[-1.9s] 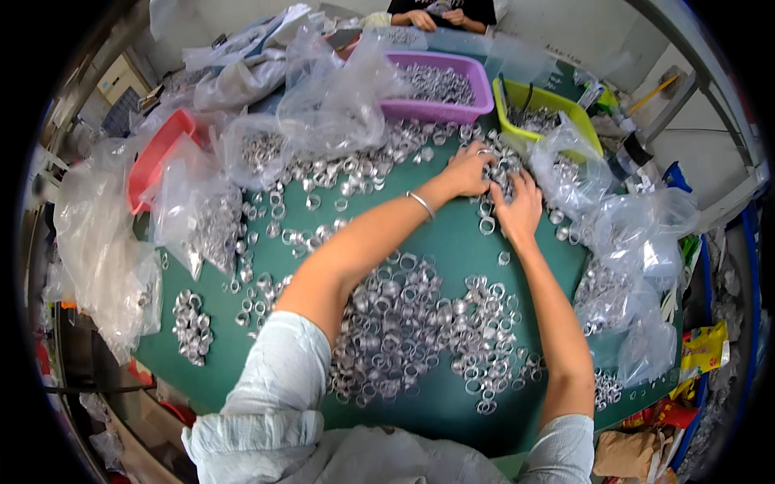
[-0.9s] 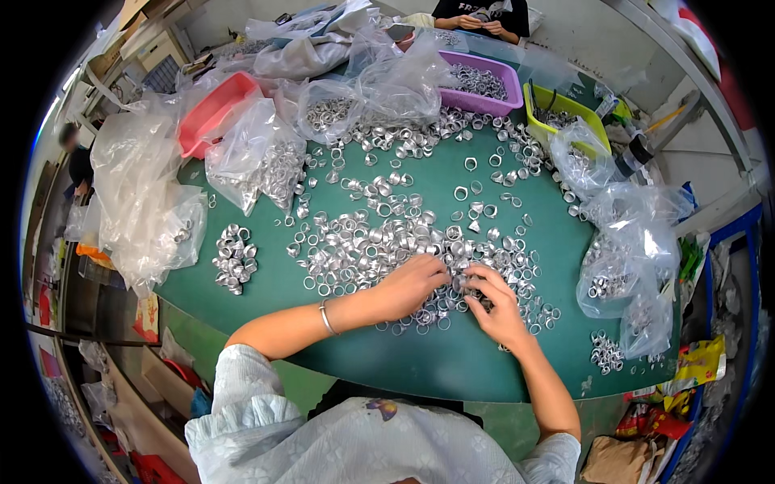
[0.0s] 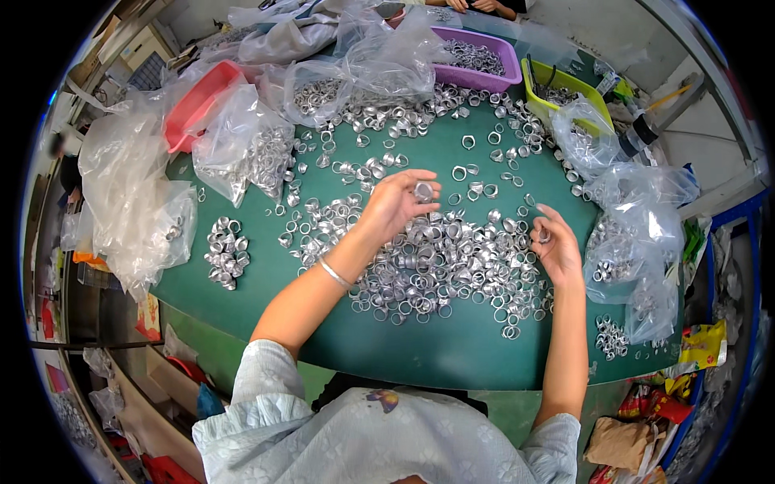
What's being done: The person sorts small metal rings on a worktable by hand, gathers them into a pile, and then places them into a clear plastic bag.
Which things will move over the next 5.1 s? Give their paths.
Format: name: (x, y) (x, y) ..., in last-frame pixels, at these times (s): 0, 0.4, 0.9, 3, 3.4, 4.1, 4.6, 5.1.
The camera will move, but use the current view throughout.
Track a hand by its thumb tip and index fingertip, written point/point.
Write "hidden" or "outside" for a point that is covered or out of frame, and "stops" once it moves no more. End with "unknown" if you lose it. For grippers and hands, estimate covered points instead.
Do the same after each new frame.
bunch of wide silver rings: (423, 191) (423, 197) (404, 196) hidden (406, 221) (407, 314) (283, 311) (197, 266)
left hand: (421, 177)/(433, 177) (425, 198)/(427, 188) (403, 185)/(422, 175) (448, 245)/(448, 227) (415, 208)/(427, 204) (404, 272)/(430, 288) (291, 268)/(303, 260) (215, 250)/(209, 245)
right hand: (542, 217)/(534, 214) (501, 206)/(512, 216) (516, 220)/(521, 221) (529, 209)/(518, 205) (471, 227)/(477, 220) (413, 308)/(415, 292) (345, 329)/(341, 296) (443, 273)/(442, 269)

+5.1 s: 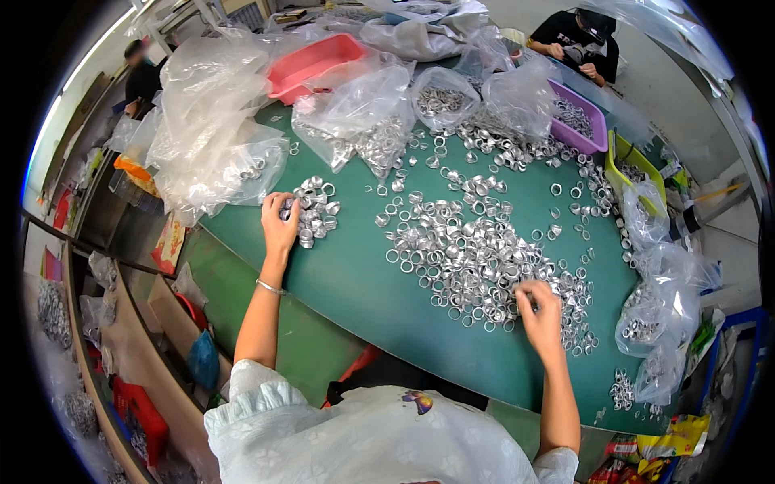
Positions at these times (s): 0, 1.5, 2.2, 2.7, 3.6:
bunch of wide silver rings: hidden (545, 304) (576, 310) (575, 297) (571, 310)
left hand: (297, 203)/(292, 196) (277, 196)/(277, 192) (510, 311)/(529, 295) (520, 284)/(525, 273) (505, 276)/(504, 271)
right hand: (520, 293)/(520, 290) (543, 307)/(544, 294) (583, 303)/(576, 293) (580, 288)/(573, 290) (579, 276)/(571, 284)

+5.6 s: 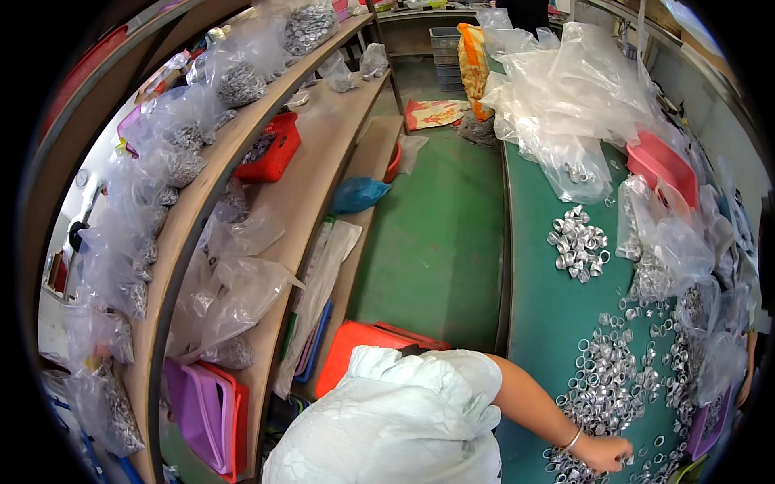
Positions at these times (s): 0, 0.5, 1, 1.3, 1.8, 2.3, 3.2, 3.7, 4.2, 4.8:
bunch of wide silver rings: hidden hidden (592, 391) (590, 268) (589, 256) hidden hidden hidden hidden hidden
left hand: (618, 466)/(617, 463) (593, 459)/(585, 472) (607, 379)/(607, 387) (594, 277)/(600, 271) (583, 293)/(596, 276) (610, 387)/(622, 390) (585, 425)/(598, 428) (599, 433)/(591, 439) (595, 460)/(599, 454) (605, 429)/(598, 446)
right hand: outside (580, 463)/(590, 462) outside/(570, 479) (546, 479)/(551, 474) (569, 480)/(572, 476) (623, 422)/(632, 427) outside/(584, 483) outside (624, 462)/(631, 461) (622, 473)/(619, 468)

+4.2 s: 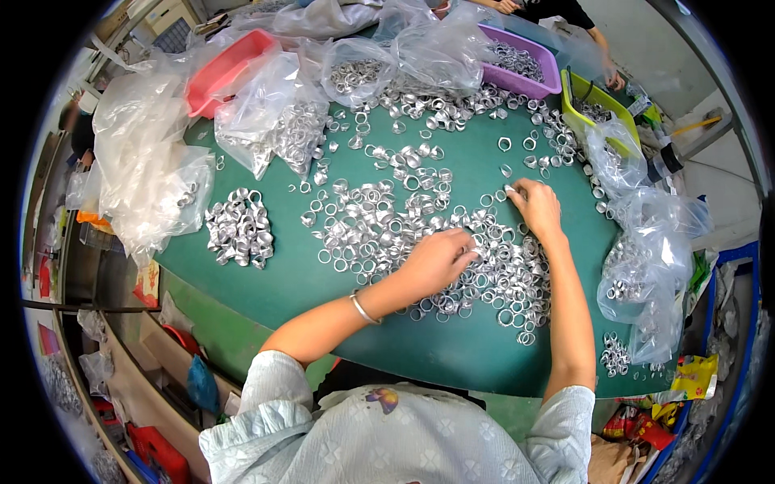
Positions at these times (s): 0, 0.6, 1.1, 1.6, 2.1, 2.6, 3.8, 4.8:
bunch of wide silver rings: (428, 267) (433, 270) (454, 256) (265, 236) (269, 239) hidden hidden hidden
left hand: (479, 254)/(474, 246) (440, 239)/(460, 249) (436, 233)/(459, 238) (269, 225)/(273, 222) (309, 260)/(289, 234) (306, 258)/(304, 235) (414, 170)/(418, 163) (429, 130)/(418, 117)
right hand: (512, 192)/(516, 181) (521, 205)/(514, 207) (481, 249)/(481, 232) (504, 162)/(515, 149) (463, 266)/(464, 231) (481, 159)/(477, 142) (529, 152)/(524, 162) (563, 168)/(572, 159)

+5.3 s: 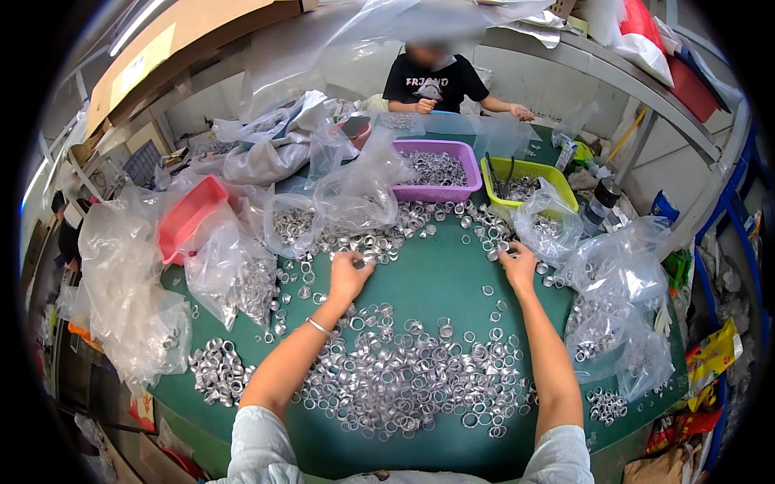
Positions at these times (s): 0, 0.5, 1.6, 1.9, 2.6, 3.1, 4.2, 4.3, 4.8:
bunch of wide silver rings: hidden (471, 308) (190, 372) (205, 369) (200, 375) (200, 375) hidden hidden hidden
left hand: (373, 263)/(360, 259) (389, 306)/(410, 302) (196, 353)/(198, 347) (224, 362)/(221, 359) (207, 360)/(208, 359) (193, 369)/(194, 366) (282, 426)/(264, 415) (281, 426)/(263, 416) (285, 432)/(273, 423)
right hand: (502, 250)/(507, 243) (482, 278)/(464, 284) (428, 432)/(423, 424) (420, 434)/(417, 428) (436, 429)/(432, 426) (441, 439)/(441, 434) outside outside (402, 4)/outside

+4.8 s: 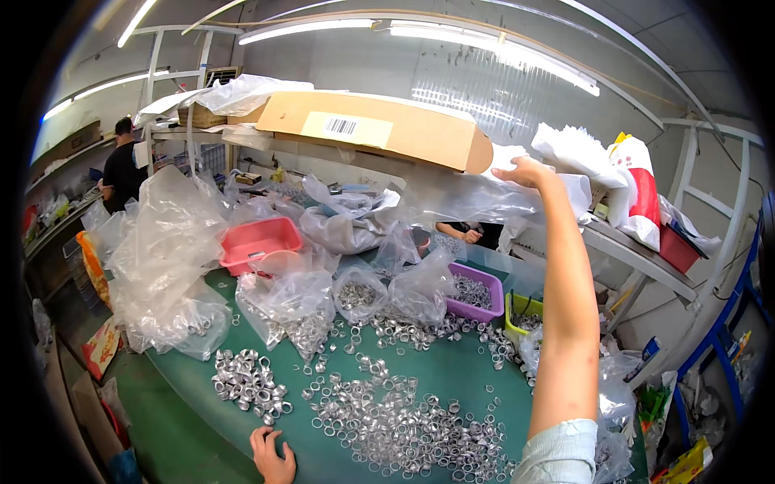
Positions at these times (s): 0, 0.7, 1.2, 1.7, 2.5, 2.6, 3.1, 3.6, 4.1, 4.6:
large clear plastic bag: hidden (528, 147) (554, 144) (565, 172) (420, 357) (388, 373) (298, 397) (306, 406) stops
clear plastic bag: hidden (531, 122) (587, 105) (602, 137) (502, 313) (481, 329) (575, 289) (586, 82) (515, 126) (525, 129)
left hand: (287, 448)/(280, 437) (285, 448)/(282, 440) (286, 446)/(282, 439) (411, 430)/(363, 368) (305, 326)/(307, 328) (284, 327)/(284, 330) (247, 339)/(245, 350) (251, 360)/(250, 365) (253, 365)/(249, 370) (259, 366)/(253, 354)
right hand: (502, 171)/(517, 162) (564, 131)/(564, 133) (627, 136)/(629, 138) (655, 151)/(655, 152) (568, 301)/(565, 307) (546, 320)/(544, 325) (635, 277)/(629, 276) (624, 106)/(623, 94) (559, 154)/(554, 146) (513, 181)/(519, 174)

